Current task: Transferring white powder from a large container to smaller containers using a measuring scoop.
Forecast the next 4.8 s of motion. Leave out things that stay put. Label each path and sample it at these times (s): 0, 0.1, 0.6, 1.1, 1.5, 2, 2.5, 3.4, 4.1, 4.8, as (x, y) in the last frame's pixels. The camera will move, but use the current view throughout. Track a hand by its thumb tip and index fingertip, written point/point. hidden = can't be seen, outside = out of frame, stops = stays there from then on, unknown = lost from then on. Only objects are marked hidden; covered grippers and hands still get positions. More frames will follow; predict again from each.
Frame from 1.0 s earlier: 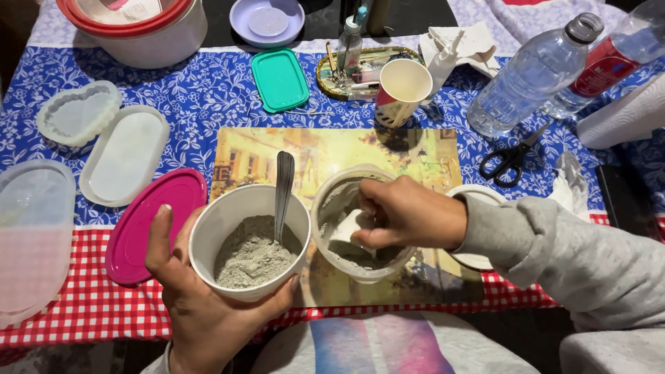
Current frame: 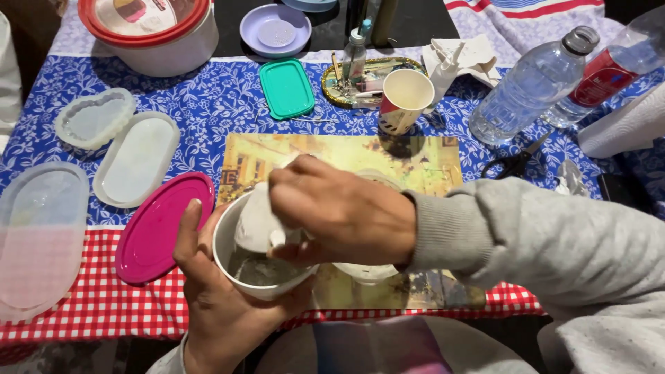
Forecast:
white plastic tub with powder and spoon: (265, 252) (264, 255) (264, 254) (240, 228) (260, 218) (267, 219) stops
white measuring scoop: (260, 221) (251, 224) (255, 212) (368, 213) (365, 226) (363, 230) (370, 232) (363, 229) (363, 229) hidden
round white lid: (483, 218) (483, 218) (483, 218) (483, 218) (483, 218) (483, 218) (483, 218) (483, 218) (477, 220) (382, 219)
left hand: (314, 281)/(194, 206) (312, 283)/(188, 211) (314, 280)/(189, 213) (281, 258)/(165, 202) (295, 244)/(187, 199) (304, 248)/(206, 199) (292, 258)/(193, 205) (249, 283)/(209, 250) (240, 279)/(210, 248) (350, 295)/(343, 273)
right hand: (290, 255)/(293, 217) (280, 263)/(283, 219) (288, 246)/(278, 182) (381, 232)/(389, 192) (374, 225)/(377, 204) (383, 240)/(385, 234) (401, 230)/(357, 222) (509, 214)/(515, 216) (511, 213)/(522, 215) (420, 188)/(422, 182)

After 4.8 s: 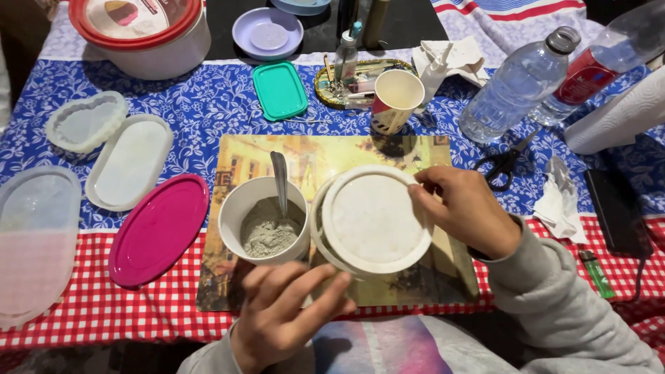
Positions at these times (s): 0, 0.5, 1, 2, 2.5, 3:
large translucent powder container: (362, 225) (367, 226) (378, 223) outside outside outside
round white lid: (377, 219) (368, 222) (385, 218) outside outside outside
left hand: (347, 297)/(340, 274) (336, 283)/(350, 260) (349, 268)/(356, 250) outside (120, 1)/outside (272, 301)/(206, 214)
right hand: (415, 188)/(417, 183) (390, 183)/(388, 190) (407, 182)/(414, 191) (568, 186)/(550, 191) (505, 193)/(500, 196) (525, 112)/(596, 83)

